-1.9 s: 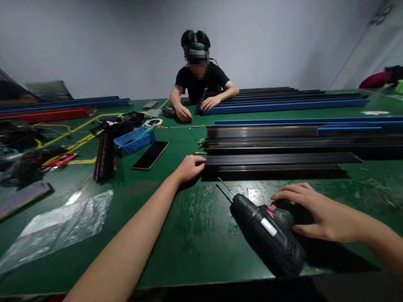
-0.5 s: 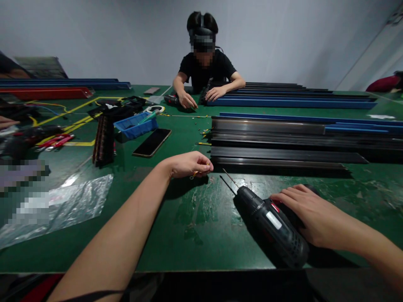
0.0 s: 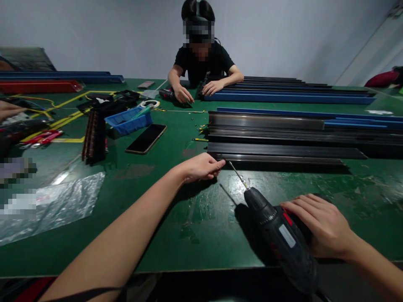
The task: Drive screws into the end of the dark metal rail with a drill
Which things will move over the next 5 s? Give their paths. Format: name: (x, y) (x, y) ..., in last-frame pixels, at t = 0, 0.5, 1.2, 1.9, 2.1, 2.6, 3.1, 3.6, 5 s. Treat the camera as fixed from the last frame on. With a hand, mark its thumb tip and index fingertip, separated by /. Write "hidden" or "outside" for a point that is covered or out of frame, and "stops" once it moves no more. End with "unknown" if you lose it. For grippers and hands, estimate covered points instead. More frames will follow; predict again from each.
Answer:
black cordless drill: (283, 237) (284, 240) (292, 245) (291, 246) (291, 246) (291, 245) (292, 244) (290, 242) (288, 241)
dark metal rail: (277, 162) (277, 162) (277, 162) (277, 162) (277, 162) (277, 162) (277, 158) (277, 152) (275, 152)
left hand: (232, 163)/(214, 175) (235, 167)/(225, 177) (236, 167)/(230, 171) (233, 173)/(231, 171) (231, 174)/(229, 174) (226, 163)/(227, 156) (207, 150)/(212, 143) (211, 141)/(211, 138) (202, 146)/(200, 144)

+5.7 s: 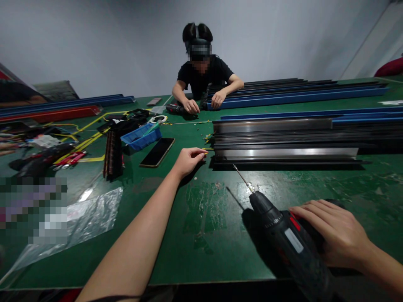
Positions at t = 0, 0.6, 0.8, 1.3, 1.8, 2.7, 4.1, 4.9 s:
black cordless drill: (290, 241) (269, 217) (265, 213) (254, 202) (251, 200) (247, 199) (232, 204) (229, 213)
small screw: (235, 166) (225, 158) (222, 156) (217, 156) (216, 157) (215, 157) hidden hidden
left hand: (208, 155)/(207, 155) (210, 157)/(212, 156) (212, 158)/(214, 156) (211, 156)/(214, 156) (211, 157)/(214, 157) (210, 157)/(213, 157) (214, 156)/(217, 155) (217, 154)/(218, 156)
right hand: (302, 231)/(290, 213) (277, 218)/(269, 198) (275, 217)/(265, 196) (265, 210)/(254, 190) (261, 208)/(251, 189) (256, 207)/(248, 190) (241, 217)/(245, 205) (243, 225)/(243, 208)

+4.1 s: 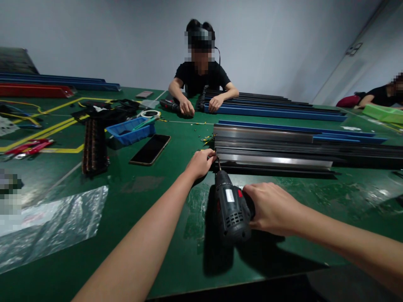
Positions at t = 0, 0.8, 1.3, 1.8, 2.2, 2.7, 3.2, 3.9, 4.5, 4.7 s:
black cordless drill: (232, 207) (228, 216) (227, 219) (227, 222) (234, 222) (234, 222) (231, 222) (228, 219) (226, 221) (226, 221)
right hand: (246, 219)/(250, 206) (245, 228)/(244, 211) (246, 230)/(248, 215) (244, 230)/(248, 217) (284, 175)/(285, 170) (304, 167)/(308, 162) (256, 243)/(250, 207) (248, 230)/(248, 212) (248, 229)/(249, 216) (248, 230)/(250, 216)

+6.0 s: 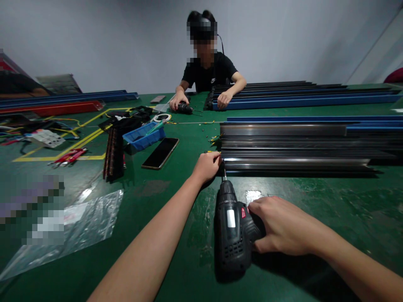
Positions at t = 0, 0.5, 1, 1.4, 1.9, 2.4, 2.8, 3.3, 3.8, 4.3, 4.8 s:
short yellow wire: (212, 153) (216, 153) (217, 153) (217, 153) (211, 165) (211, 165) (211, 159) (211, 153) stops
left hand: (221, 157)/(223, 161) (220, 157)/(223, 161) (220, 158)/(222, 163) (221, 157)/(223, 162) (175, 148)/(154, 144) (186, 144)/(179, 141) (220, 160)/(223, 162) (220, 158)/(223, 165) stops

